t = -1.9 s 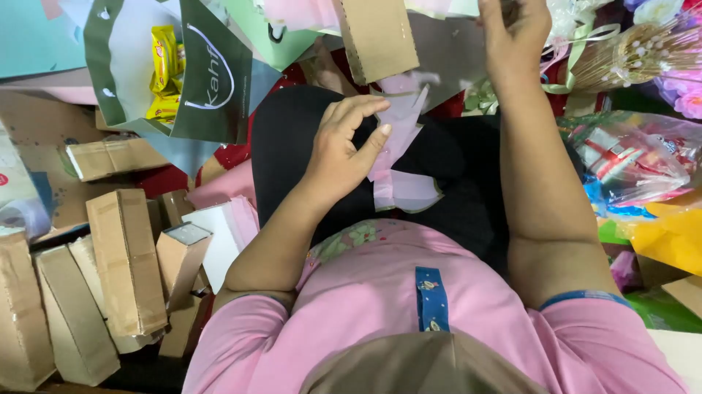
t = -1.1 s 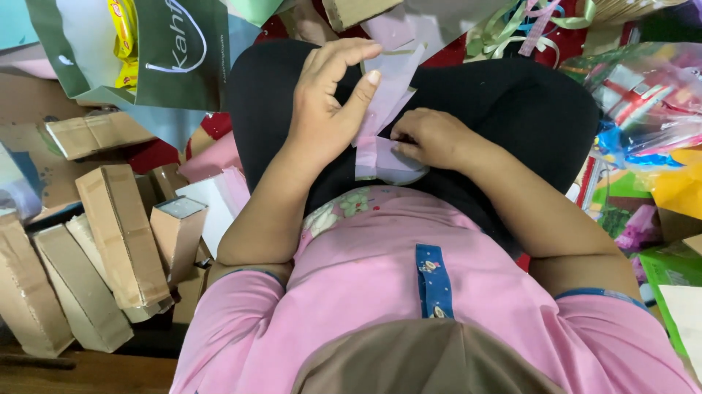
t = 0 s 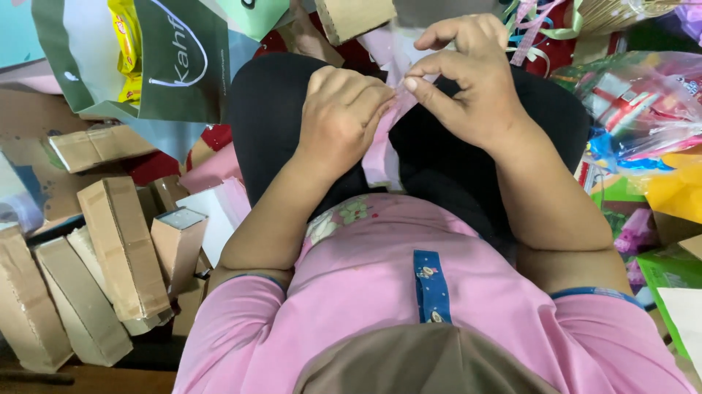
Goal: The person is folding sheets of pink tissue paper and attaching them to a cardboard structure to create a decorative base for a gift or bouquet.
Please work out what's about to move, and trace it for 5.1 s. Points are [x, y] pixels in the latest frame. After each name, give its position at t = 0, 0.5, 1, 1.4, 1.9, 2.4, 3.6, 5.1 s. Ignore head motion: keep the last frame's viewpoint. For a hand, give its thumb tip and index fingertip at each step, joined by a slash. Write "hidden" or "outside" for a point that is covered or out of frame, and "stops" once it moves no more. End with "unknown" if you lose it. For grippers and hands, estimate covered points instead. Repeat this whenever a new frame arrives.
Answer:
pink gold-edged paper sheet: [397, 93] [463, 76] [482, 174] [455, 103] [502, 62] [488, 66] [517, 62] [473, 38]
pink gold-edged paper strip: [411, 55] [456, 119] [502, 184] [508, 163] [475, 132] [477, 145] [488, 157] [542, 74]
small pink gold-edged paper piece: [381, 159] [386, 177] [390, 135] [394, 99] [464, 162] [450, 168] [462, 165] [408, 108]
long strip of clear tape: hidden hidden [449, 134] [484, 101] [488, 103] [491, 105] hidden [590, 80]
left hand: [396, 95]/[392, 92] [438, 111]/[413, 130] [446, 128]/[431, 143] [480, 174]/[463, 145] [489, 129]/[463, 95] [461, 113]/[458, 117] [476, 126]/[492, 98] [379, 77]/[384, 91]
right hand: [405, 80]/[411, 79] [443, 110]/[447, 119] [462, 119]/[465, 123] [503, 69]/[501, 82] [496, 105]/[487, 109] [508, 96]/[505, 105] [497, 107]/[496, 122] [632, 78]/[626, 93]

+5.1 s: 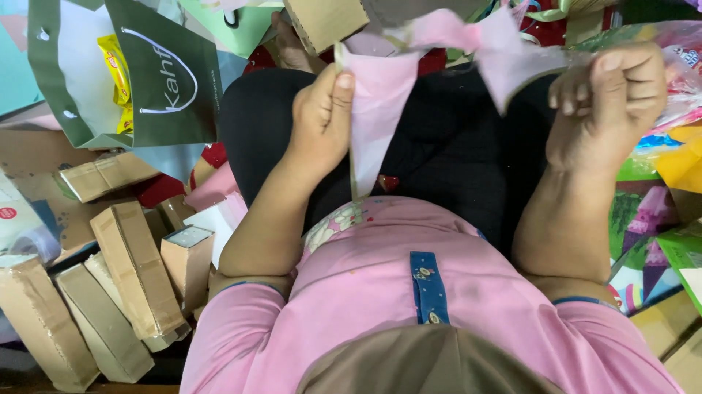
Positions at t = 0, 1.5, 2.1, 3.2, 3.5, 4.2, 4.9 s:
pink gold-edged paper sheet: [441, 31] [441, 95] hidden [397, 55] [399, 68] [475, 70] [488, 62]
pink gold-edged paper strip: [510, 60] [514, 112] [485, 117] [474, 138] [458, 130] [444, 133] [448, 146]
small pink gold-edged paper piece: [376, 109] [373, 140] [372, 193] stops
long strip of clear tape: [565, 60] [525, 79] [496, 94] [504, 97] [499, 97] [501, 99] [493, 116]
left hand: [345, 81]/[356, 94] [364, 94]/[380, 81] [456, 109]/[473, 59] [462, 110]/[457, 102] [454, 99]/[464, 104] [461, 131]/[466, 122] [462, 167]/[464, 130]
right hand: [606, 53]/[603, 70] [553, 72]/[575, 63] [524, 93]/[534, 87] [552, 84]/[544, 94] [541, 83]/[529, 99] [531, 91]/[522, 101] [510, 114]/[502, 126]

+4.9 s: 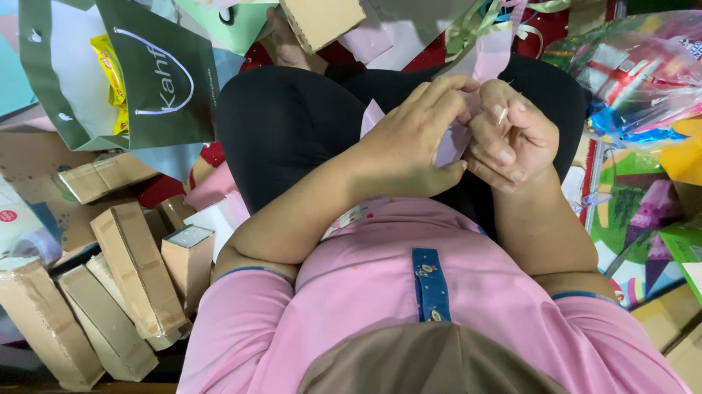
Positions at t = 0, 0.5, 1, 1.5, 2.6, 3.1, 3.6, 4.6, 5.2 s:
pink gold-edged paper sheet: [488, 55] [506, 57] [479, 133] [473, 162] [565, 129] [518, 112] [443, 89] [451, 97] [427, 142]
pink gold-edged paper strip: [448, 142] [372, 118] [463, 114] [465, 126] [376, 102] [399, 141] hidden hidden hidden
long strip of clear tape: [494, 111] [494, 112] [501, 98] [505, 96] hidden [605, 81] [515, 72] [528, 80] [549, 84]
short scrap of clear tape: hidden hidden hidden hidden hidden hidden hidden [477, 110] [499, 111]
left hand: [462, 163]/[465, 125] [459, 133]/[472, 103] [450, 111]/[441, 123] [446, 119]/[435, 138] [356, 94]/[349, 123] [384, 131]/[405, 128] [439, 137]/[438, 116] [434, 104]/[434, 110] [430, 123]/[422, 135]
right hand: [511, 108]/[504, 121] [508, 108]/[499, 122] [543, 101]/[533, 110] [559, 84]/[555, 97] outside [680, 59]/[638, 108] [580, 47]/[569, 65] [581, 67]/[569, 83] [627, 62]/[629, 78]

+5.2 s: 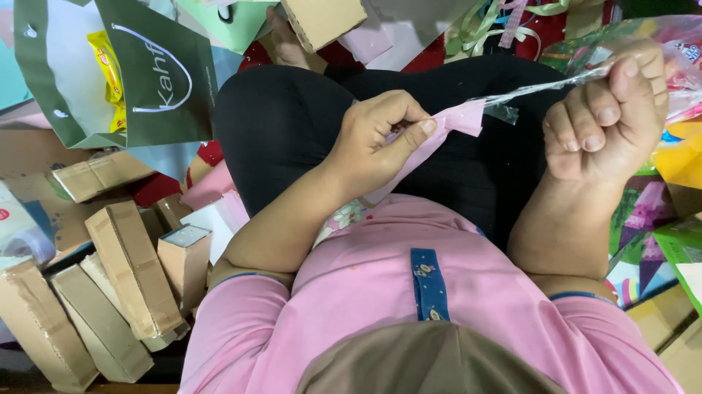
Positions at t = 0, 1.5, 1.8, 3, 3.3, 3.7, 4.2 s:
pink gold-edged paper sheet: [428, 142] [369, 114] [380, 112] [388, 116] [386, 117] [406, 72] [422, 80]
long strip of clear tape: [548, 85] hidden outside hidden hidden hidden hidden
short scrap of clear tape: [501, 112] [374, 14] [394, 23] [412, 30] [410, 30] [444, 72] [433, 92]
left hand: [432, 122]/[423, 135] [345, 76]/[347, 90] [362, 78]/[357, 93] [376, 82]/[372, 97] [375, 83]/[370, 98] [399, 92]/[394, 97] [420, 104]/[418, 85]

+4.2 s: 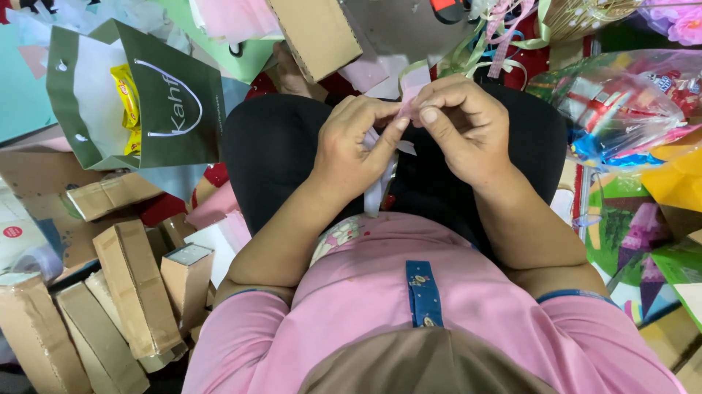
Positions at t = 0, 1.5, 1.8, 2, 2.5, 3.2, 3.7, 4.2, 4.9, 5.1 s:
pink gold-edged paper sheet: [409, 96] [361, 123] [378, 111] [382, 109] [394, 115] [385, 111] [377, 105] [393, 112] [402, 25] [427, 8]
left hand: [407, 118]/[406, 101] [297, 80]/[302, 88] [310, 77]/[315, 89] [317, 79]/[322, 86] [333, 83]/[341, 90] [324, 87]/[334, 84] [335, 102]/[338, 99] [399, 133]/[385, 88] [314, 88]/[279, 52] [313, 83]/[275, 44]

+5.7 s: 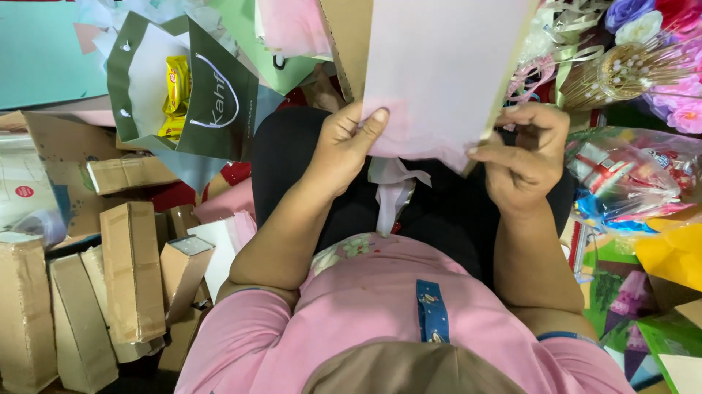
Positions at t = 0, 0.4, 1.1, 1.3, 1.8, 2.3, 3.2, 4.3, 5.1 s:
pink gold-edged paper sheet: [444, 71] [438, 75] [325, 107] [320, 128] [329, 160] [358, 143] [358, 143] [356, 152] [372, 116]
pink gold-edged paper strip: [393, 172] [393, 172] [393, 172] [393, 172] [392, 167] [405, 147] [407, 125] [417, 117] [318, 112]
left hand: [384, 115]/[396, 96] [385, 117]/[394, 101] [283, 102]/[292, 102] [279, 138]/[282, 111] [299, 153]/[275, 115] [424, 168]/[402, 180] [381, 137]/[368, 154] [342, 143]/[329, 153] [311, 120]/[283, 93]
right hand: [484, 134]/[474, 154] [450, 135]/[512, 80] [464, 134]/[479, 107] [415, 167]/[417, 145] [408, 169]/[402, 152] [421, 144]/[433, 130] [460, 134]/[464, 97] [430, 143]/[448, 111] [439, 134]/[458, 108]

